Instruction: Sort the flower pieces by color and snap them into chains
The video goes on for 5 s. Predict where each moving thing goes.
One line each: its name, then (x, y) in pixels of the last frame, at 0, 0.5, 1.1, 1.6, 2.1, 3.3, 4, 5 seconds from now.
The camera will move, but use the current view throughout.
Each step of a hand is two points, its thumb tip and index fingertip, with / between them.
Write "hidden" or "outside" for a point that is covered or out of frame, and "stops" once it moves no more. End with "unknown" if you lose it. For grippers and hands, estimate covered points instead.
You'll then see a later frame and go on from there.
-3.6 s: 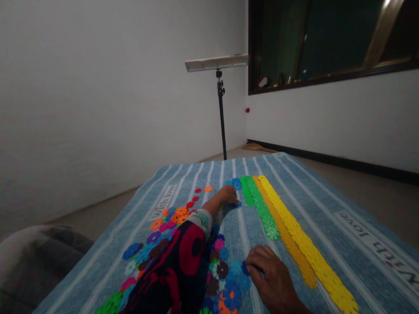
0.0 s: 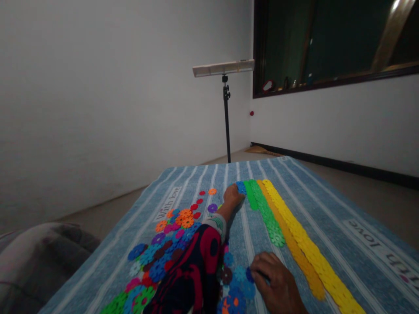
blue flower piece: hidden hidden hidden (188, 242) (186, 239) (243, 191) stops
left hand: (243, 196)/(239, 191) (242, 195)/(239, 191) (205, 214)/(206, 213) (189, 242)/(192, 231) (188, 240)/(183, 236) (240, 191)/(241, 191) (220, 205)/(219, 206) (190, 253)/(189, 251)

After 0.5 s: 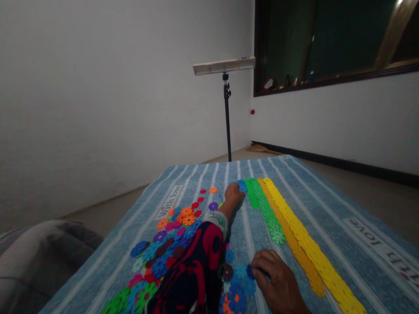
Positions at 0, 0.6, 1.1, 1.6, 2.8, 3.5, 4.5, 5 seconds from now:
blue flower piece: hidden hidden (189, 239) (186, 237) (243, 189) stops
blue flower piece: hidden hidden hidden hidden hidden hidden (190, 251) (234, 203)
left hand: (242, 194)/(240, 190) (205, 212)/(207, 211) (190, 240)/(193, 229) (189, 237)/(184, 233) (240, 190)/(241, 189) (220, 204)/(219, 205) (191, 250)/(190, 249) (231, 201)/(232, 201)

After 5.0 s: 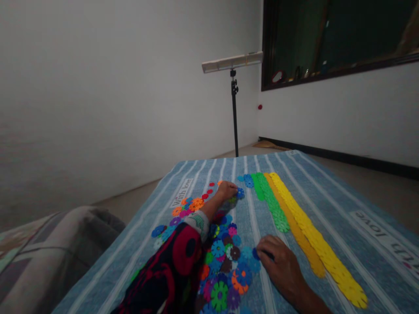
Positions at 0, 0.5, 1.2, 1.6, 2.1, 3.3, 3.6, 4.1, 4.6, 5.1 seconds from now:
blue flower piece: (240, 194) (245, 189) (250, 184) (251, 188) stops

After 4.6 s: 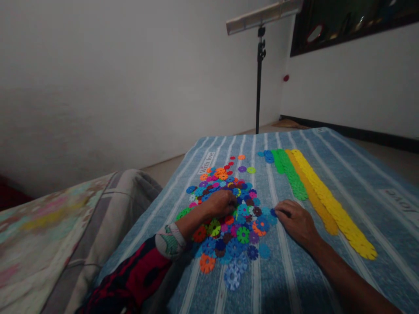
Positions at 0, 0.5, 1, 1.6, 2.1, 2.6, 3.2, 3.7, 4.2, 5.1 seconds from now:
blue flower piece: hidden hidden hidden (221, 196) (220, 189) (260, 165) (267, 158) (267, 159) stops
left hand: (230, 208)/(231, 212) (223, 211)/(224, 212) (214, 203)/(218, 202) (218, 202)/(217, 202) (218, 187)/(217, 193) (254, 165)/(254, 169) (263, 158)/(264, 160) (265, 163)/(262, 162) (257, 161)/(255, 161) (198, 197)/(199, 193)

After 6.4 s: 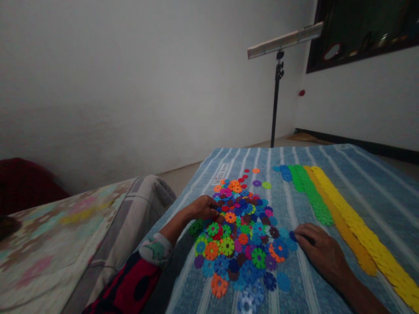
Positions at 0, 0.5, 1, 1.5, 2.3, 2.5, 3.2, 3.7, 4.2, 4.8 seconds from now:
blue flower piece: (219, 210) (218, 203) (233, 193) (265, 189) (285, 174) (285, 174) (287, 175) (287, 175) hidden hidden
blue flower piece: hidden hidden hidden (270, 195) (271, 194) (271, 194) (272, 195) (278, 186) (286, 175) (289, 178)
left hand: (217, 216)/(214, 218) (217, 204)/(212, 209) (230, 191)/(226, 196) (261, 190)/(262, 189) (280, 172)/(286, 171) (280, 173)/(286, 171) (268, 199)/(269, 195) (274, 185)/(272, 184) (282, 174)/(283, 173) (275, 180)/(277, 181)

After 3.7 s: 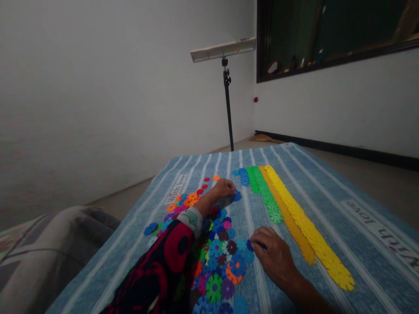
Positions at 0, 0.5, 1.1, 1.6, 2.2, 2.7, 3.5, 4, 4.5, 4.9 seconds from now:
blue flower piece: (237, 196) (245, 182) (247, 185) (247, 185) (247, 185) (247, 185) hidden hidden hidden hidden
blue flower piece: (238, 265) (238, 265) (238, 265) (238, 265) (238, 265) (243, 269) (244, 187) stops
left hand: (235, 195)/(233, 194) (242, 181)/(244, 180) (236, 189)/(237, 190) (215, 222)/(217, 225) (232, 267)/(233, 265) (241, 272)/(235, 268) (242, 186)/(243, 188) (241, 182)/(244, 183) (246, 190)/(243, 183) (244, 188)/(243, 183)

